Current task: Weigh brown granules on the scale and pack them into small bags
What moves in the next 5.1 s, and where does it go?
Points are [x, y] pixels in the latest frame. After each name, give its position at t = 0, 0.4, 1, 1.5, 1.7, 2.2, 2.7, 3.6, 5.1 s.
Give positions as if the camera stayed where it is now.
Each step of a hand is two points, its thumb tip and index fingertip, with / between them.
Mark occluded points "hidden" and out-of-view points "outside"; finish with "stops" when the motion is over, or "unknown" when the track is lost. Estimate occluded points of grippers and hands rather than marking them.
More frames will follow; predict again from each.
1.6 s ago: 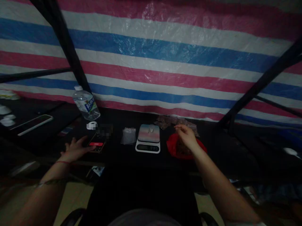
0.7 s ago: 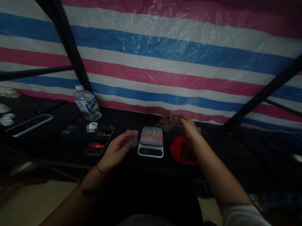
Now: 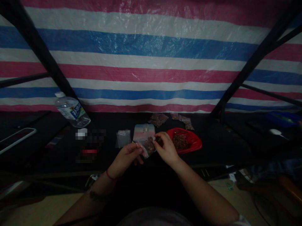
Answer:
small clear zip bag of brown granules: [147, 146] [151, 155] [151, 152] [147, 146] [145, 148] [145, 142] [145, 143] [187, 133] [161, 136]
left hand: [145, 149]/[144, 153] [152, 154]/[150, 158] [149, 155]/[149, 158] [140, 148]/[139, 155] [137, 144]/[134, 151] [139, 140]/[140, 136] [140, 143]/[142, 143] [162, 162]/[167, 153] [161, 138]/[160, 138]
right hand: [154, 142]/[154, 137] [146, 160]/[150, 159] [155, 153]/[158, 158] [152, 147]/[152, 138] [151, 149]/[150, 145] [151, 147]/[152, 143] [153, 144]/[152, 141] [194, 131]/[194, 130] [167, 135]/[167, 133]

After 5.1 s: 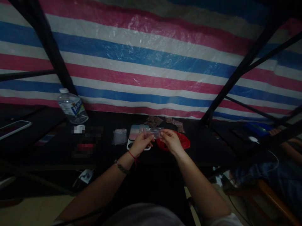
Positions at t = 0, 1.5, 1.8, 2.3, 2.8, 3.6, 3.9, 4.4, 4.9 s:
small clear zip bag of brown granules: [155, 133] [129, 132] [120, 134] [121, 134] [120, 133] stops
small clear zip bag of brown granules: [154, 120] [154, 120] [154, 120] [154, 115] [153, 110] [139, 147] [143, 152] [144, 154] [145, 158]
left hand: [155, 136]/[154, 137] [125, 129]/[121, 123] [118, 130]/[116, 124] [118, 132]/[118, 129] [125, 131]/[127, 129] [140, 145]/[138, 152] [144, 150]/[141, 156] [146, 150]/[142, 158] [144, 157]/[143, 162]
right hand: [160, 133]/[160, 132] [134, 140]/[134, 136] [143, 135]/[140, 130] unknown

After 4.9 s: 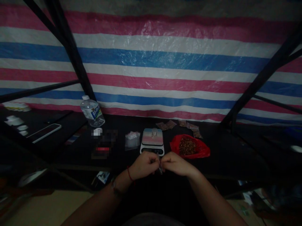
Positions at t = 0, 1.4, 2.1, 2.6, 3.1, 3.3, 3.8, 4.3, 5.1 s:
small clear zip bag of brown granules: [160, 166] [203, 133] [188, 140] [186, 141] [187, 139] [187, 137] [189, 133] [164, 137] [133, 140]
left hand: [159, 164]/[158, 170] [178, 153]/[181, 150] [177, 139]/[181, 133] [176, 140]/[181, 134] [176, 140]/[180, 133] [177, 141]/[180, 133] [180, 137]/[178, 130] [158, 136]/[158, 139] [132, 138]/[136, 133]
right hand: [163, 167]/[164, 174] [207, 139]/[209, 137] [190, 133]/[186, 133] [192, 144]/[187, 143] [194, 135]/[189, 134] [194, 134]/[190, 133] [198, 131]/[196, 131] [172, 139]/[172, 142] [130, 158]/[131, 155]

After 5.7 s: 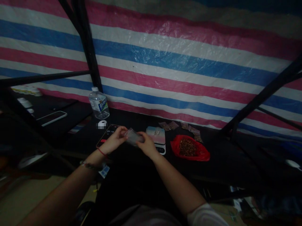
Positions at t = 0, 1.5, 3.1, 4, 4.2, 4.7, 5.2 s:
small clear zip bag of brown granules: [165, 126] [165, 126] hidden [159, 154] [160, 158] [161, 152] [162, 156]
stack of empty clear zip bags: [134, 137] [131, 149] hidden [133, 133] stops
left hand: [128, 138]/[128, 132] [129, 149]/[130, 145] [144, 127]/[145, 125] [156, 150]/[155, 151] [157, 156]/[155, 156] [167, 149]/[163, 153] [168, 154]/[164, 157]
right hand: [136, 143]/[136, 133] [136, 150]/[132, 149] unknown

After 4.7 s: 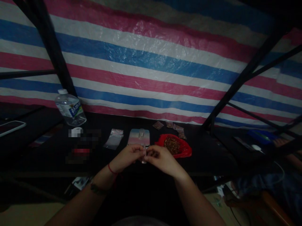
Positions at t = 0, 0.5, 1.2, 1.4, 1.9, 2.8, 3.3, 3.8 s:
small clear zip bag of brown granules: [144, 155] [146, 159] [146, 157] [145, 155] [143, 146] [185, 134] [174, 137] [177, 131]
left hand: [147, 152]/[144, 157] [150, 156]/[146, 161] [142, 157]/[141, 163] [139, 153]/[139, 159] [135, 141]/[135, 142] [166, 142]/[167, 141] [161, 141]/[165, 136] [163, 141]/[165, 133]
right hand: [146, 156]/[146, 154] [148, 160]/[145, 163] [151, 160]/[153, 164] [150, 158]/[151, 161] [151, 151]/[148, 146] [191, 138]/[191, 138] [180, 133]/[177, 132] [181, 132]/[179, 131]

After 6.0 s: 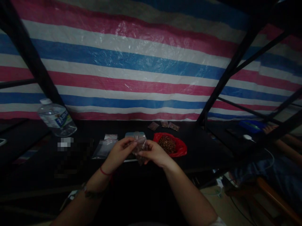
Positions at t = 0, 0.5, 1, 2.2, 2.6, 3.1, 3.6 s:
small clear zip bag of brown granules: [140, 149] [132, 157] [140, 159] [165, 145] [172, 137] [170, 136] [170, 131]
left hand: [137, 143]/[138, 143] [134, 154]/[133, 160] [140, 158]/[138, 163] [160, 139]/[160, 143] [157, 145]/[158, 143] [158, 148]/[160, 144] [159, 141]/[155, 131]
right hand: [138, 156]/[137, 147] [143, 154]/[142, 149] [136, 165]/[137, 161] [171, 146]/[167, 141] [178, 135]/[178, 132] [176, 133]/[173, 132] [176, 130]/[176, 131]

